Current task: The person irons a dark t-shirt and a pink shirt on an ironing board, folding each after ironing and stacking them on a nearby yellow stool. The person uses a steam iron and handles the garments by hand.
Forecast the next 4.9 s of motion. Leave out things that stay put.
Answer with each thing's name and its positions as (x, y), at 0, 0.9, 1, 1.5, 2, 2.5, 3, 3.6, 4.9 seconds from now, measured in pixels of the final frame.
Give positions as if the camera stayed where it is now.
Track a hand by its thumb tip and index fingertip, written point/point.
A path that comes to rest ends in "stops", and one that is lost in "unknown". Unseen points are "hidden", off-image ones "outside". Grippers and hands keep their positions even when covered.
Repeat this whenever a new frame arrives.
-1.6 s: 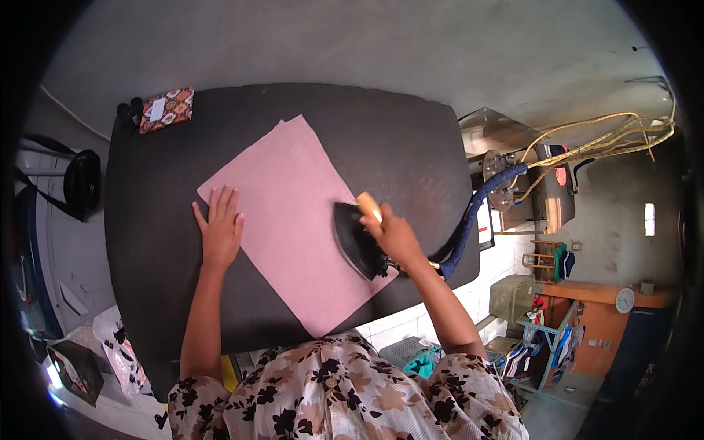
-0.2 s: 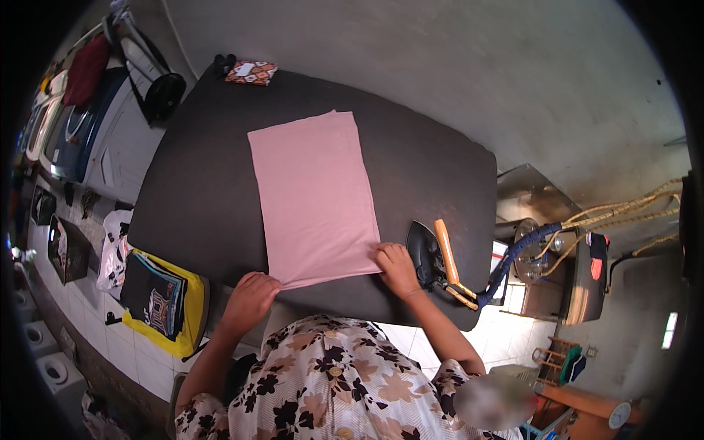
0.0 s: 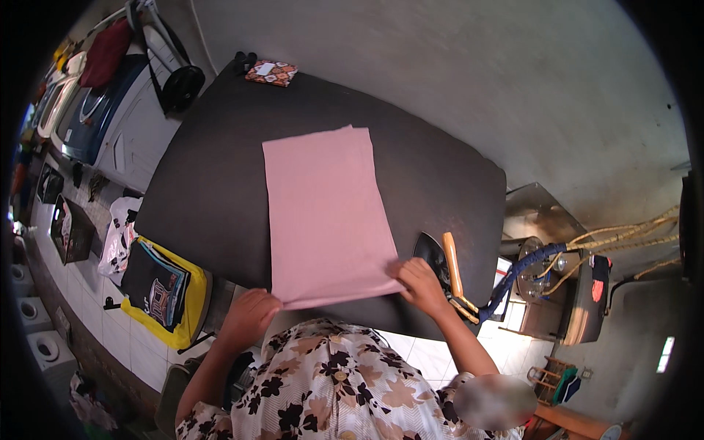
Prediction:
pink shirt: (327, 214) (319, 232) (320, 233) (320, 226) (318, 235) stops
steam iron with wooden handle: (438, 264) (438, 264) (438, 264) (438, 264) (430, 265) (360, 250) (283, 209) (340, 211) (420, 217)
left hand: (277, 312)/(278, 307) (258, 196)/(259, 199) (261, 196)/(259, 193) (287, 230)/(280, 204) (271, 280)/(263, 267) (275, 285)/(273, 281) (275, 286)/(272, 282) (276, 208)/(272, 187) (269, 253)/(258, 242)
right hand: (402, 286)/(396, 276) (369, 182)/(372, 186) (366, 182)/(371, 184) (359, 210)/(370, 191) (437, 252)/(460, 245) (366, 235)/(387, 232) (279, 196)/(296, 185) (343, 195)/(362, 192) (422, 206)/(441, 197)

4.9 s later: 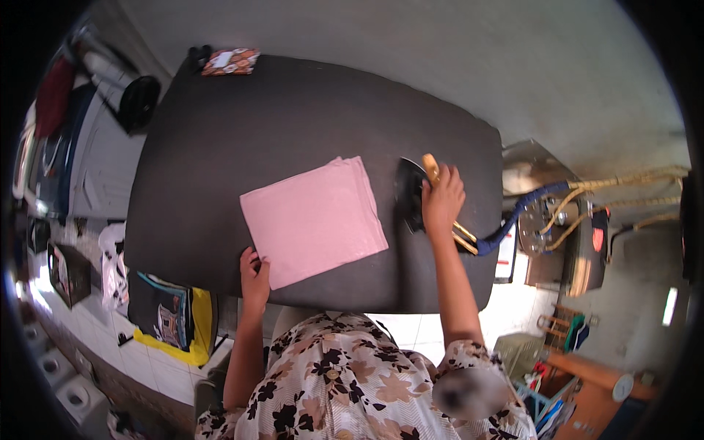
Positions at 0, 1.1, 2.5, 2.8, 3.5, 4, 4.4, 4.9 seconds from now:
pink shirt: (315, 222) (156, 335) (156, 309) (160, 305) (152, 312) stops
black garment: hidden (245, 394) (245, 394) (245, 394) (245, 394) (245, 394) (245, 390) (221, 412)
left hand: (265, 257)/(251, 247) (179, 367)/(181, 359) (180, 345)/(183, 343) (189, 343)/(192, 343) (198, 340)/(189, 351) (232, 392)/(232, 395) (273, 411)/(276, 412) outside
right hand: (420, 182)/(439, 171) (119, 306)/(121, 297) (174, 292)/(178, 286) (185, 291)/(189, 285) (178, 312)/(160, 290) (201, 337)/(195, 333) (217, 368)/(217, 362) (196, 423)/(197, 416)

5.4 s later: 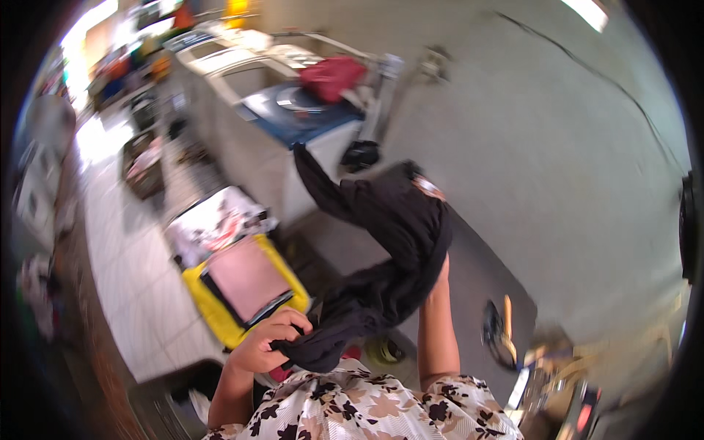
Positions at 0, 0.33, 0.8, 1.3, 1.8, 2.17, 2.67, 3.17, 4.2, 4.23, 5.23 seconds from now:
steam iron with wooden handle: (498, 332) (498, 332) (487, 323) (511, 331) stops
black garment: (385, 258) (438, 283) (438, 283) (446, 280) (464, 281) (472, 292) (489, 295) (465, 274) (454, 259) (453, 258) (448, 262)
left hand: (294, 351)/(296, 346) (401, 330)/(411, 324) (440, 302)/(442, 297) (447, 297)/(445, 295) (476, 290)/(476, 287) (471, 268)/(474, 268) unknown
right hand: (421, 230)/(409, 212) (488, 291)/(495, 285) (495, 317)/(505, 309) (446, 311)/(449, 301) (472, 295)/(477, 289) (536, 298)/(531, 302) (508, 336)/(509, 330) (510, 299)/(512, 291) (497, 295)/(494, 291) (500, 295)/(496, 290) (494, 308)/(495, 305)

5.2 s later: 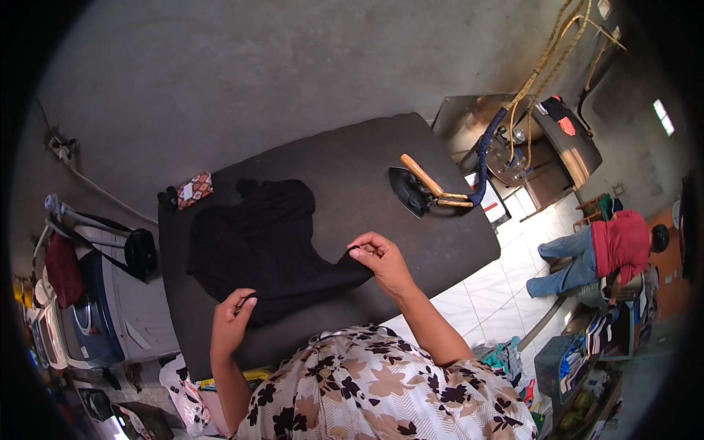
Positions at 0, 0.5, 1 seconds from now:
black garment: (264, 251) (242, 252) (228, 256)
left hand: (253, 299)/(254, 296) (289, 307)/(287, 293) (167, 318)/(152, 291)
right hand: (353, 252)/(351, 244) (317, 314)/(314, 307) (533, 75)/(528, 69)

